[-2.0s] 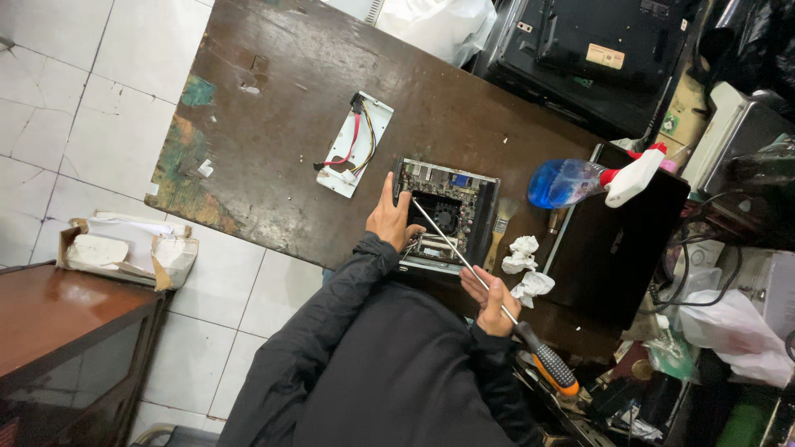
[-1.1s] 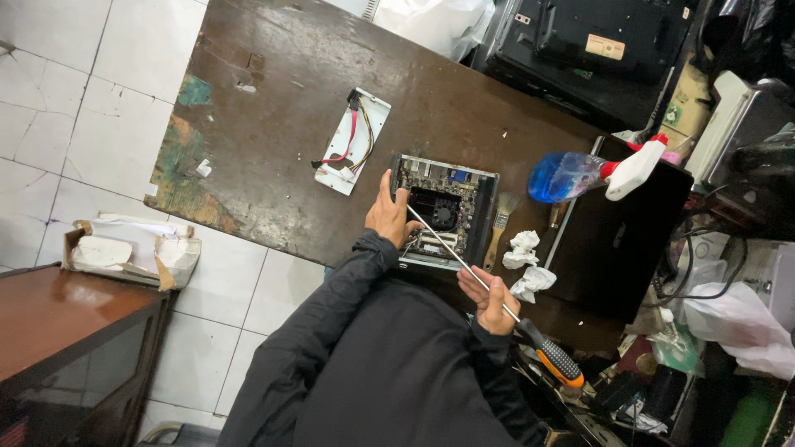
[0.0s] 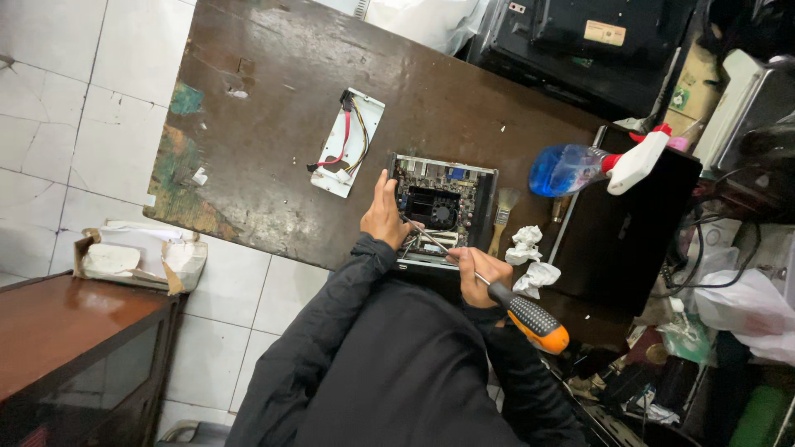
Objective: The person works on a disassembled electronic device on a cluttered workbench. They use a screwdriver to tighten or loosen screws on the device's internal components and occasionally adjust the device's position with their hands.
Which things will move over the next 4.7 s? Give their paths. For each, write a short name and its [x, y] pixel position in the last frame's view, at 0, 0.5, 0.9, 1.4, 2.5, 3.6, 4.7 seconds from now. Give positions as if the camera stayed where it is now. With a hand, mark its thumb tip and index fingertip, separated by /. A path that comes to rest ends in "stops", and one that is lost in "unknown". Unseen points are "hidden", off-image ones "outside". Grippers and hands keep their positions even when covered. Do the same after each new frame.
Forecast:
long screwdriver with orange and black handle: [478, 278] [522, 279] [524, 281] [539, 288] [553, 310] [564, 321] [557, 313]
left hand: [420, 228]/[396, 182] [420, 229]/[397, 201] [417, 229]/[415, 193] [409, 203]/[413, 194] [432, 213]/[430, 208] [429, 222]/[434, 222] [429, 225]/[435, 207]
right hand: [463, 247]/[446, 256] [519, 254]/[491, 255] [542, 268]/[510, 264] [562, 282]/[527, 272] [580, 301]/[539, 290] stops

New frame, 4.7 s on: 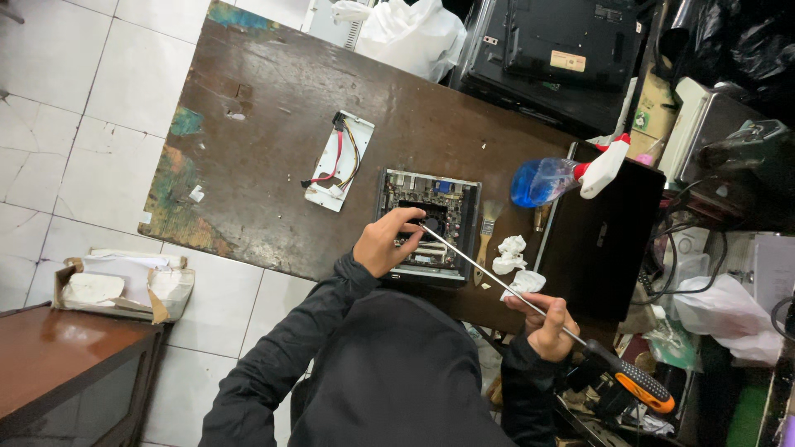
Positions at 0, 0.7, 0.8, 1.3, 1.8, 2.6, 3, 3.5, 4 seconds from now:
long screwdriver with orange and black handle: [543, 313] [538, 304] [537, 303] [519, 266] [506, 229] [482, 184] [477, 183] [433, 148] [410, 152]
left hand: [418, 233]/[424, 215] [406, 239]/[374, 191] stops
right hand: [564, 303]/[527, 297] [557, 292]/[523, 290] [554, 289]/[522, 289] [525, 245]/[498, 247] [503, 206]/[477, 215] [462, 163]/[446, 181] [457, 162]/[441, 181] [399, 141]/[404, 144] [394, 164]/[396, 164]

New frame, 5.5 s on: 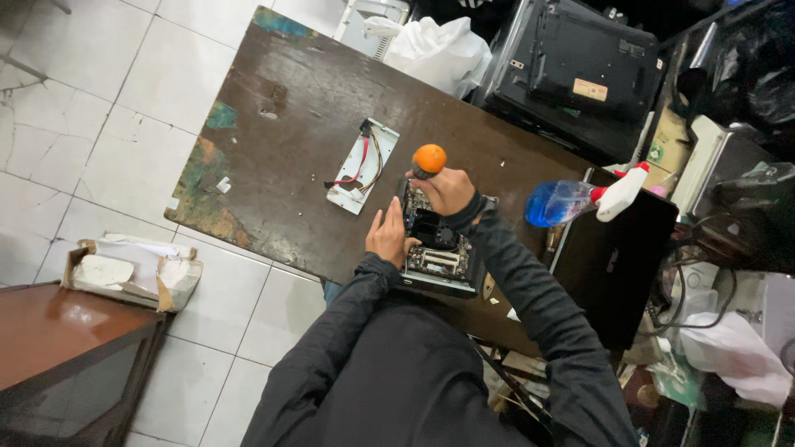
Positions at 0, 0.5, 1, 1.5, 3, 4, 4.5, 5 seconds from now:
long screwdriver with orange and black handle: [422, 170] [439, 181] [470, 189] [477, 195] [612, 286] [632, 323] [631, 324] [584, 263]
left hand: [420, 247]/[398, 198] [420, 247]/[398, 198] [419, 247]/[398, 199] [419, 246]/[399, 199] [438, 231]/[439, 224] [443, 239]/[451, 231] [438, 238]/[438, 205] [422, 237]/[408, 178]
right hand: [411, 180]/[411, 181] [414, 181]/[428, 187] [435, 181]/[439, 191] [440, 184]/[441, 193] [593, 270]/[570, 269] [582, 298]/[566, 294] [588, 296]/[568, 289] [535, 236]/[525, 240]

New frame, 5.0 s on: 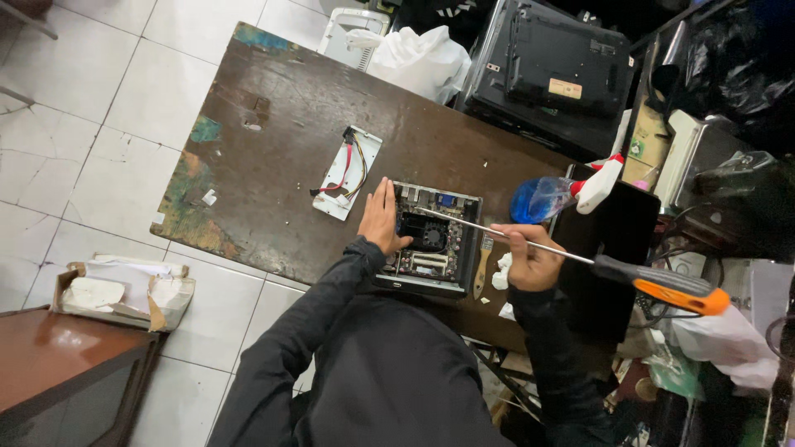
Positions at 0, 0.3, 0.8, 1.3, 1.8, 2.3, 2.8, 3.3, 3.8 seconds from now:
long screwdriver with orange and black handle: [562, 252] [533, 238] [490, 207] [474, 192] [467, 185] [452, 184] [432, 160] [410, 168] [407, 179]
left hand: [408, 241]/[391, 183] [403, 249]/[385, 196] [406, 248]/[387, 205] [408, 245]/[391, 210] [407, 245]/[389, 230] stops
right hand: [513, 229]/[504, 234] [482, 216]/[478, 223] [443, 196]/[444, 200] [429, 185]/[431, 192] [425, 181]/[428, 190] [412, 180]/[419, 189] [395, 170]/[421, 177] [397, 182]/[395, 177] [388, 188]/[390, 185]

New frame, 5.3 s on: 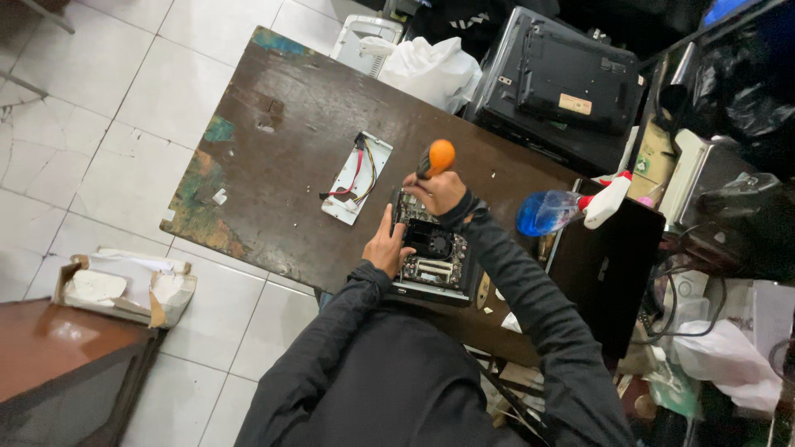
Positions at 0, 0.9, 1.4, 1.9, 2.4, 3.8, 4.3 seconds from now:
long screwdriver with orange and black handle: [426, 168] [431, 163] [427, 172] [431, 181] [416, 185] [480, 186] [541, 242]
left hand: [414, 251]/[401, 229] [414, 252]/[402, 229] [415, 251]/[402, 230] [414, 251]/[401, 228] [414, 251]/[401, 229] [413, 253]/[403, 226] [429, 239]/[428, 221]
right hand: [403, 187]/[407, 184] [403, 177]/[421, 185] [406, 188]/[401, 183] [400, 188]/[415, 191] [403, 195]/[399, 187] [421, 185]/[443, 199] [464, 232]/[487, 253]

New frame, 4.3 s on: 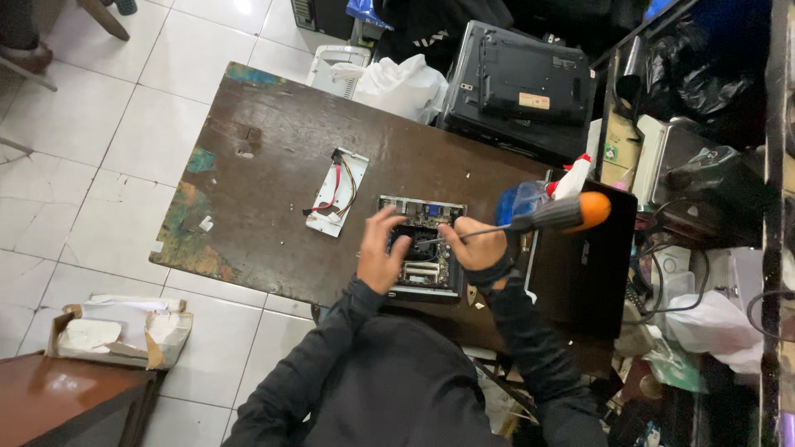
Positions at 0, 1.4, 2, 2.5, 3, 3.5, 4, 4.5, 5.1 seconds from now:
long screwdriver with orange and black handle: [512, 226] [454, 192] [437, 191] [433, 191] [407, 198] [412, 178] [407, 186] [407, 184] [405, 193]
left hand: [407, 236]/[405, 220] [455, 199]/[455, 215] [438, 198]/[449, 202] [438, 197]/[448, 202] [407, 207]/[412, 207] [412, 205]/[422, 168] [399, 188]/[427, 186] [427, 206]/[412, 189] [430, 204]/[418, 191]
right hand: [440, 225]/[464, 244] [452, 192]/[462, 184] [434, 187]/[443, 184] [429, 188]/[439, 188] [405, 208]/[406, 194] [409, 182]/[432, 166] [418, 190]/[400, 171] [405, 191]/[421, 178] [407, 204]/[417, 175]

